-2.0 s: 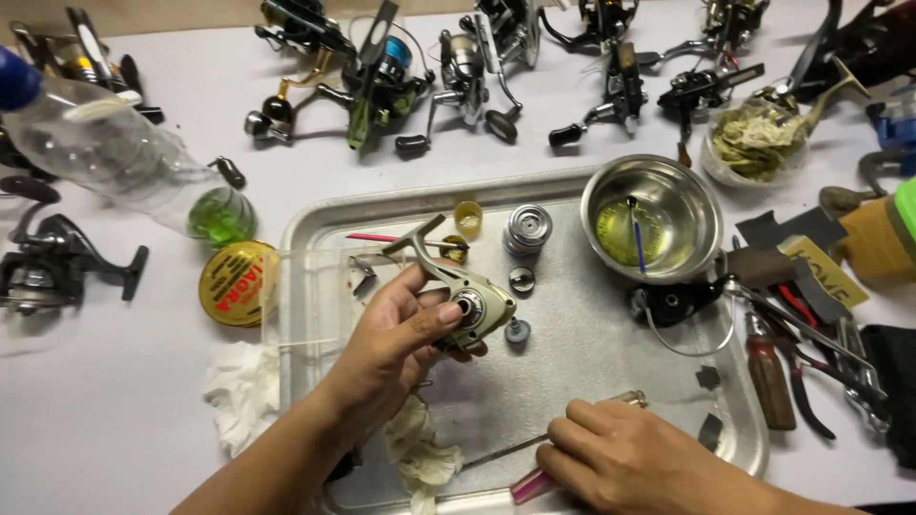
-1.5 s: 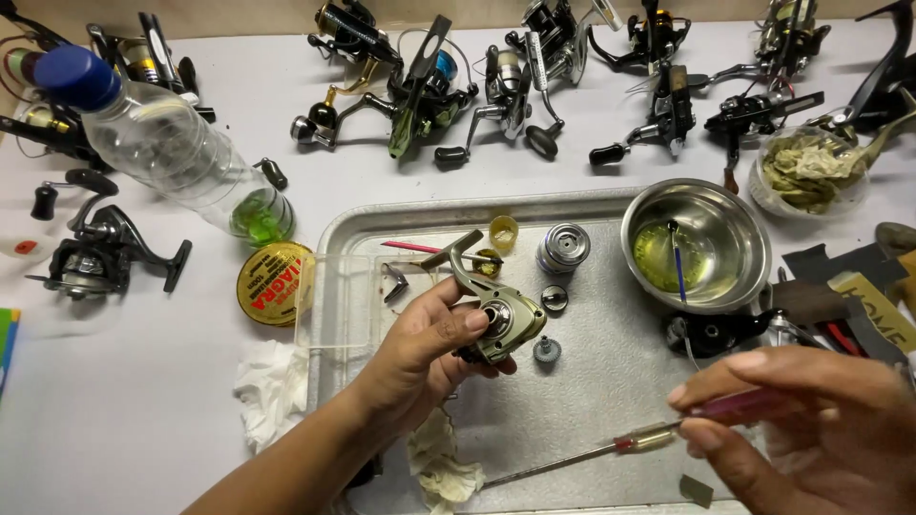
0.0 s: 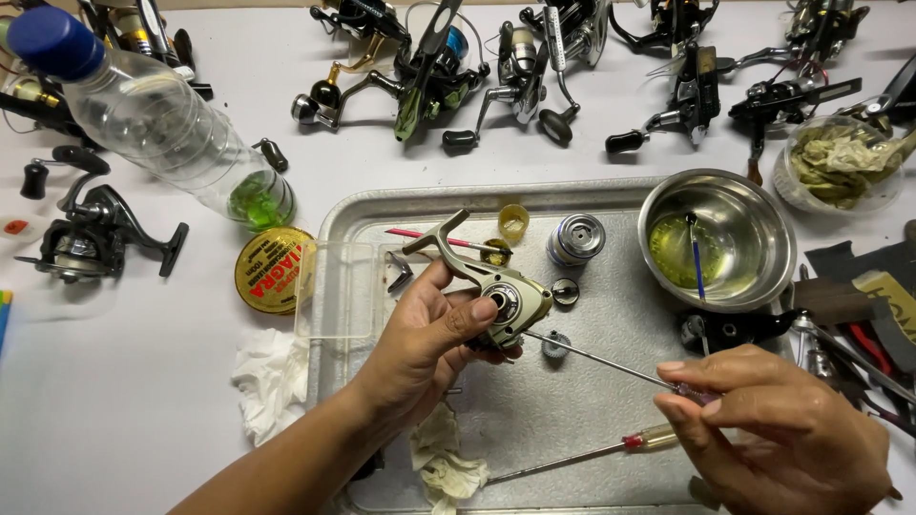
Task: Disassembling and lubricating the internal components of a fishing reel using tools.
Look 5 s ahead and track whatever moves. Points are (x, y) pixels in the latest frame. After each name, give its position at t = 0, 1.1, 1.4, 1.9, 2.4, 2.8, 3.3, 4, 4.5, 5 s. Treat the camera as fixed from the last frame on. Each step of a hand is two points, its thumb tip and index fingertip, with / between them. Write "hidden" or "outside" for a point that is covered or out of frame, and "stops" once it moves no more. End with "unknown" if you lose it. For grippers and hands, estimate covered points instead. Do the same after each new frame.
silver fishing reel body: (497, 290) (505, 302) (512, 326) (521, 360) (520, 364) (526, 362) (523, 359) (521, 359) (530, 361) (542, 394)
silver reel side cover: (515, 303) (528, 318) (538, 341) (542, 363) (547, 387) (588, 379) (592, 427) (572, 412) stops
pink-handled screwdriver: (670, 386) (587, 453) (582, 466) (573, 467) (561, 470) (548, 472) stops
left hand: (491, 307)/(494, 261) (488, 297)/(505, 266) (495, 301)/(516, 290) (521, 334)/(545, 327) (519, 335)/(535, 341) (511, 324)/(517, 339) (506, 316)/(515, 330) (506, 314)/(508, 332) (512, 324)/(533, 331) (527, 351)/(557, 351)
right hand: (672, 417)/(703, 407) (602, 448)/(601, 450) (593, 459)/(604, 456) (553, 393)/(529, 354) (552, 405)/(538, 363) (591, 406)/(583, 355) (604, 460)/(597, 420) (590, 430)/(574, 404) (569, 426)/(572, 342) (553, 420)/(535, 370)

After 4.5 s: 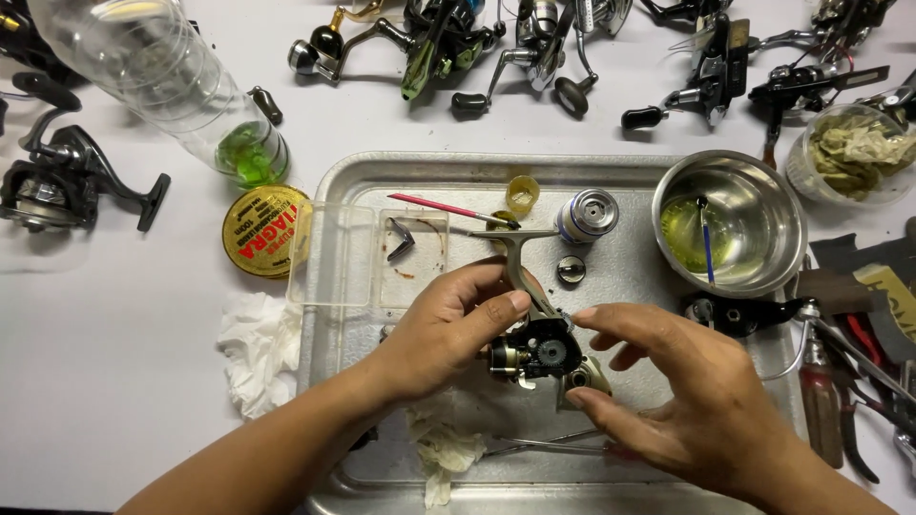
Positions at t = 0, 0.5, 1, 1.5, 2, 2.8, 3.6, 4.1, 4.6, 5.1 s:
silver fishing reel body: (541, 335) (553, 369) (576, 366) (667, 305) (675, 297) (657, 306) (606, 363) (598, 367) (590, 354) (531, 255)
left hand: (526, 297)/(544, 305) (542, 324)/(569, 326) (540, 321)/(563, 322) (445, 311)/(451, 331) (448, 248)/(469, 246) (448, 256)/(463, 242) (570, 413)/(579, 337) (561, 389)/(567, 338) (547, 362)/(558, 323) (478, 284)/(485, 240)
right hand: (576, 402)/(588, 318) (560, 396)/(547, 344) (566, 392)/(563, 345) (645, 324)/(669, 273) (648, 317)/(682, 266) (636, 327)/(657, 283) (588, 380)/(604, 332) (571, 391)/(588, 335) (692, 400)/(725, 338) (751, 345)/(705, 369)

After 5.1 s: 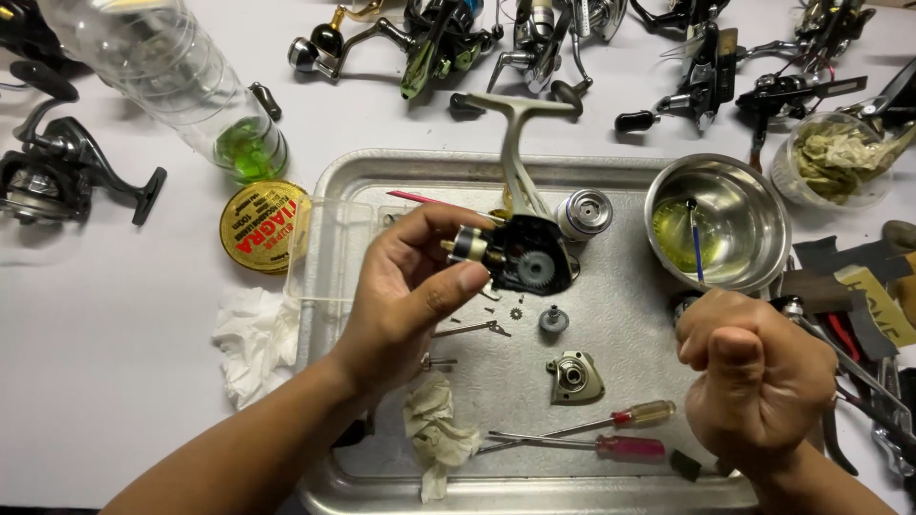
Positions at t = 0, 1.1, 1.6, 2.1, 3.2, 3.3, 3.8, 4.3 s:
silver fishing reel body: (530, 249) (485, 223) (577, 334) (587, 362) stops
pink paintbrush: hidden (427, 182) (844, 241) (746, 356) (712, 394) (699, 394) (706, 413) (711, 412)
left hand: (479, 276)/(485, 235) (438, 258)/(439, 212) (540, 360)/(536, 311) (554, 387)/(549, 340) stops
right hand: (739, 335)/(694, 361) (450, 173)/(456, 183) (832, 261)/(867, 221) (711, 369)/(741, 346) (676, 397)/(698, 383) (664, 398)/(676, 384) (685, 424)/(679, 409) (681, 413)/(687, 408)

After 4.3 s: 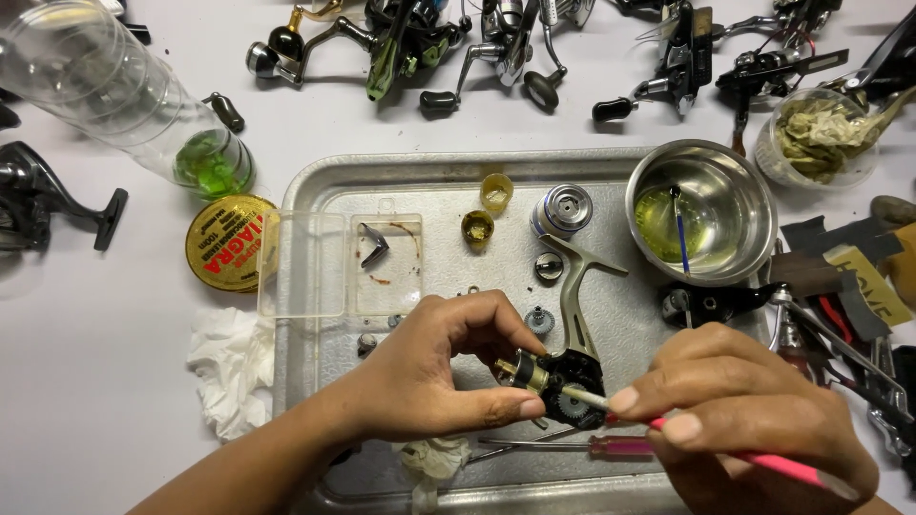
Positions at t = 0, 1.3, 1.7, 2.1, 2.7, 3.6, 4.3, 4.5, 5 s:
silver fishing reel body: (572, 381) (425, 189) (429, 192) (435, 194) (493, 238) (563, 347) stops
pink paintbrush: (694, 438) (555, 240) (524, 234) (526, 236) (764, 271) (679, 415) (662, 432) (662, 441) (670, 446)
left hand: (539, 409)/(533, 361) (408, 240)/(383, 208) (412, 242)/(386, 210) (417, 243)/(391, 212) (466, 280)/(447, 245) (528, 380)/(524, 327) (529, 383)/(525, 330) stops
right hand: (666, 435)/(671, 430) (522, 249)/(527, 236) (490, 237)/(494, 226) (486, 242)/(489, 229) (675, 268)/(696, 264) (676, 454)/(692, 413) (641, 433)/(654, 423) (660, 459)/(655, 436) (665, 460)/(671, 437)

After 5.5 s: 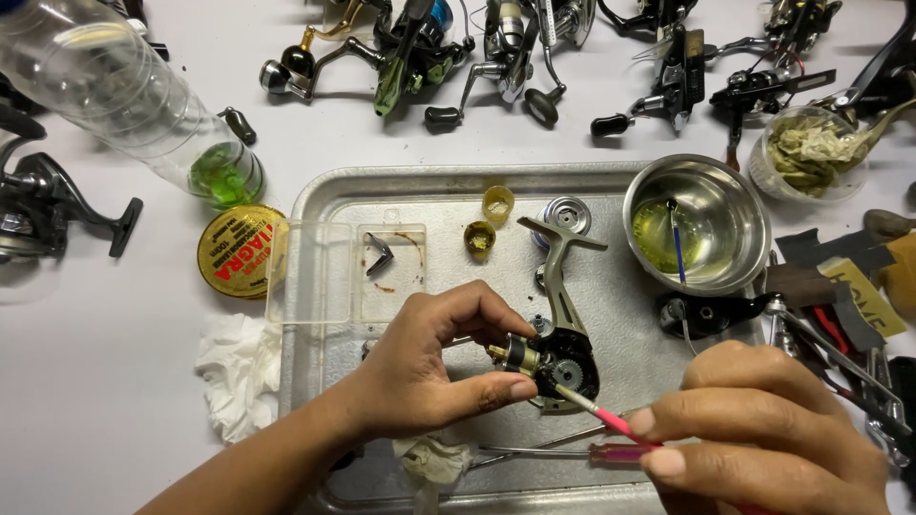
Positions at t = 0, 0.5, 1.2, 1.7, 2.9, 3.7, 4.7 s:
silver fishing reel body: (565, 355) (566, 355) (566, 358) (567, 359) (579, 369) (570, 384) (534, 472)
pink paintbrush: (661, 451) (663, 436) (653, 424) (653, 425) (765, 422) (781, 358) (425, 190)
left hand: (532, 389)/(528, 337) (532, 389)/(527, 337) (533, 391)/(529, 338) (534, 392)/(529, 340) (538, 405)/(546, 344) (536, 413)/(542, 360) (503, 488)/(528, 439)
right hand: (668, 484)/(655, 449) (661, 449)/(667, 437) (640, 438)/(649, 417) (641, 436)/(652, 419) (778, 422)/(814, 426) (873, 377)/(832, 346) (418, 199)/(403, 164)

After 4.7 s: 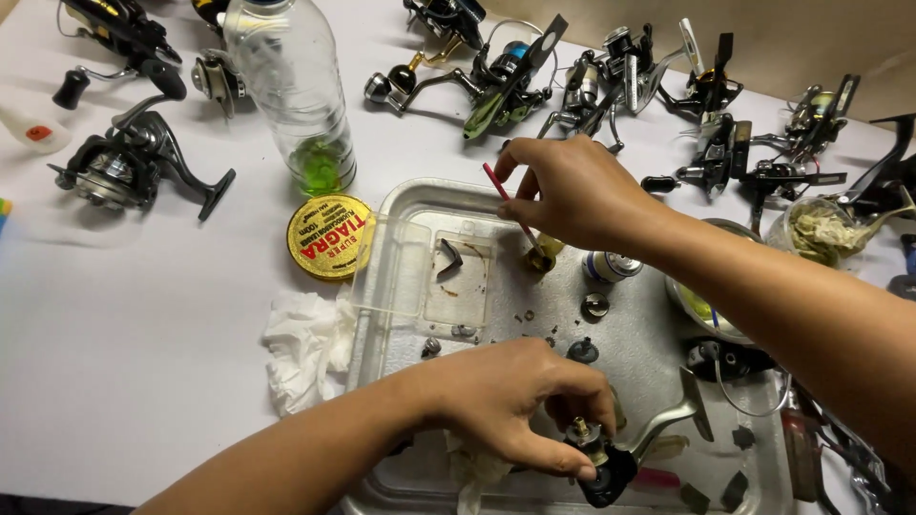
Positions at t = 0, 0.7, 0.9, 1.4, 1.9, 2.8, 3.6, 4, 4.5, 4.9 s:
silver fishing reel body: (613, 463) (609, 462) (609, 462) (622, 436) (607, 293) (591, 263) (577, 258) (574, 252) (573, 249) (564, 236)
silver reel side cover: (611, 408) (611, 408) (611, 408) (611, 408) (611, 408) (611, 408) (611, 408) (611, 408) (629, 385) hidden
left hand: (587, 474)/(603, 436) (584, 476)/(601, 435) (583, 476)/(600, 435) (595, 444)/(607, 407) (574, 313)/(568, 279) (566, 291)/(557, 252) (552, 285)/(540, 248) (549, 274)/(537, 238) (552, 272)/(540, 240) (540, 265)/(526, 227)
right hand: (508, 215)/(497, 183) (508, 217)/(503, 186) (507, 213)/(506, 182) (616, 161)/(636, 133) (818, 326)/(771, 335) (706, 321)/(693, 323) (692, 310)/(689, 317) (635, 389)/(641, 380) (625, 397)/(624, 393) (588, 366)/(592, 369)

